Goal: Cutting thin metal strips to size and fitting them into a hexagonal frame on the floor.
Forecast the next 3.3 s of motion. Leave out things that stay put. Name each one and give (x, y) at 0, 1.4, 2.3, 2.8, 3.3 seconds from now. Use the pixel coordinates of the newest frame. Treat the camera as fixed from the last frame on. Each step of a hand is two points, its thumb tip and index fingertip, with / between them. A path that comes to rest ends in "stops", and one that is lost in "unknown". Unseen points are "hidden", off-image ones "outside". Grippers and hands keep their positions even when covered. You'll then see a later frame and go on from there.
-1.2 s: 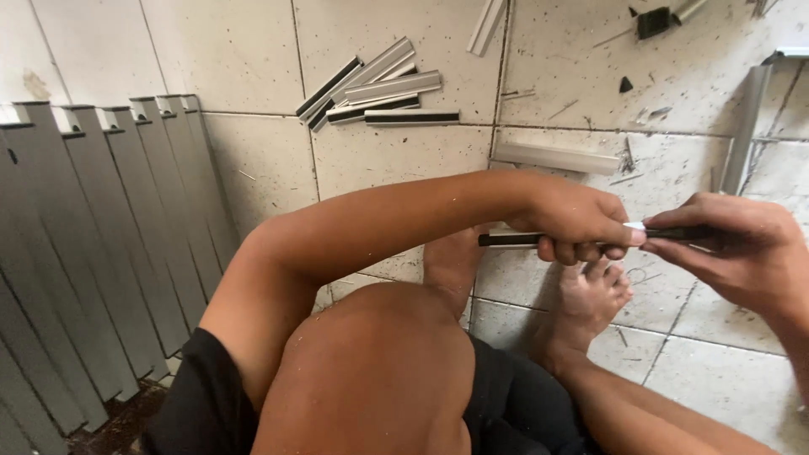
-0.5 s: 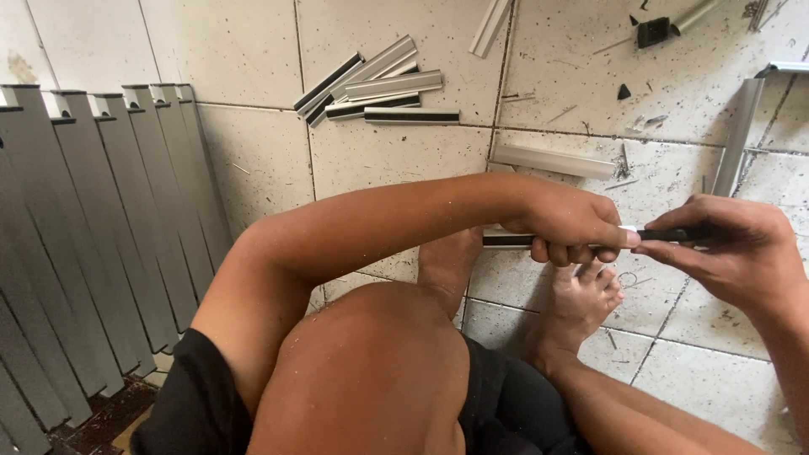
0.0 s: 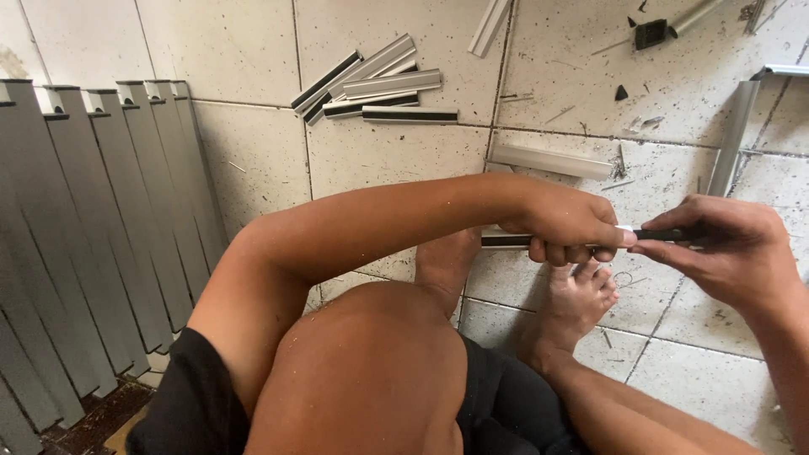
short aluminum channel piece: (551, 239) (608, 228) (640, 249) (629, 249) (630, 250)
black rubber strip: (665, 234) (690, 212) (722, 235) (707, 230) (701, 229)
yellow and orange tin snips: hidden (722, 310) (677, 318) (660, 315) (653, 313)
left hand: (630, 244)/(589, 260) (633, 234)/(626, 239) (659, 259)/(653, 264) (648, 260)/(641, 266) (647, 260)/(642, 266)
right hand: (638, 254)/(651, 234) (709, 345)/(761, 296) (661, 370)/(700, 314) (648, 364)/(686, 313) (645, 359)/(681, 314)

